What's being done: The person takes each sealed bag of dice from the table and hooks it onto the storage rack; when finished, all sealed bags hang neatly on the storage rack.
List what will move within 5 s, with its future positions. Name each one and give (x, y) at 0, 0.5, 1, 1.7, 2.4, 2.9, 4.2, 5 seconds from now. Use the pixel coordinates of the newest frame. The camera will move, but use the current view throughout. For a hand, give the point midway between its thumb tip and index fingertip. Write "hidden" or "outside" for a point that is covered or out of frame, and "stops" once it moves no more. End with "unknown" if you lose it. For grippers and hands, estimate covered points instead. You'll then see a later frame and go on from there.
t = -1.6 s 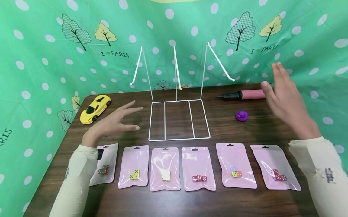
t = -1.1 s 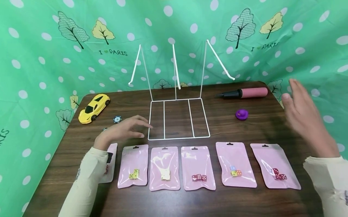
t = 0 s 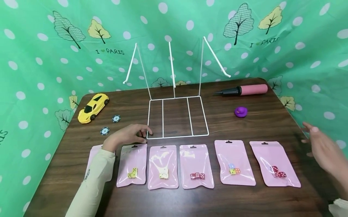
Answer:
pink bag of red dice: (275, 163) (275, 163) (275, 163) (272, 164) (271, 164) (270, 160) (256, 145) (234, 138)
right hand: (313, 126) (301, 146) (300, 157) (295, 159) (292, 160) (291, 157) (280, 143) (262, 138)

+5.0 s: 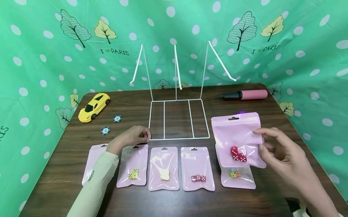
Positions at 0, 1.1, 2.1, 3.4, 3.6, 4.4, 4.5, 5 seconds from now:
pink bag of red dice: (238, 140) (234, 111) (231, 105) (219, 86) (217, 83) (211, 73) (211, 73) (209, 68)
right hand: (265, 141) (263, 111) (256, 104) (240, 83) (237, 81) (230, 71) (229, 70) (227, 65)

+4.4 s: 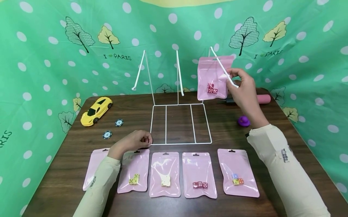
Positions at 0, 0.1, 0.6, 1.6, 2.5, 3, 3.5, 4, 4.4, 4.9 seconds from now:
pink bag of red dice: (213, 78) (213, 77) (211, 72) (210, 66) stops
right hand: (232, 75) (231, 75) (229, 69) (276, 75) (299, 137) (287, 155) (267, 167) (259, 168) (256, 168) (251, 170)

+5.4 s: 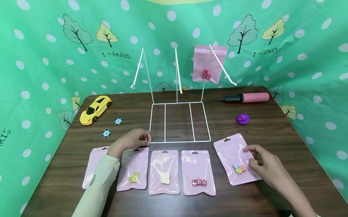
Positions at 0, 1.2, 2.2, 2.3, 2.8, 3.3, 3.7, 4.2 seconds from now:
pink bag of multicolored dice: (237, 159) (226, 151) (234, 128) (235, 123) (240, 113) (236, 113) (214, 97) (211, 81)
left hand: (154, 144) (154, 144) (154, 143) (154, 144) (154, 144) (155, 145) (149, 131) (148, 130)
right hand: (255, 157) (248, 150) (261, 130) (262, 126) (266, 116) (260, 114) (233, 100) (229, 82)

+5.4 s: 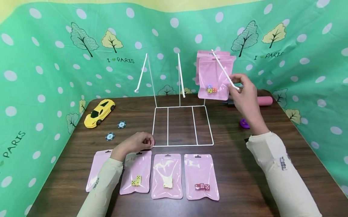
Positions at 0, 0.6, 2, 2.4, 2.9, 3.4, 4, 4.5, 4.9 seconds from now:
pink bag of red dice: (201, 177) (201, 177) (201, 177) (201, 177) (201, 177) (201, 174) (202, 175) (205, 160) (199, 157)
right hand: (235, 80) (247, 85) (237, 165) (226, 172) (220, 170) (219, 169) (219, 171) (224, 160) (220, 157)

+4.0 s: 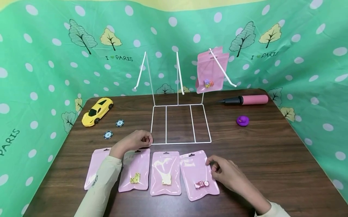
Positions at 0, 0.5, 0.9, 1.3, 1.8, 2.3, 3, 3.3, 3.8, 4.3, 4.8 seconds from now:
pink bag of red dice: (199, 175) (203, 160) (196, 157) (191, 153) (187, 138) (186, 126) (183, 117) (181, 111) (176, 98) (177, 86) (178, 80)
right hand: (216, 170) (221, 159) (217, 156) (213, 151) (212, 138) (212, 125) (207, 116) (203, 109) (196, 95) (196, 84) (202, 82)

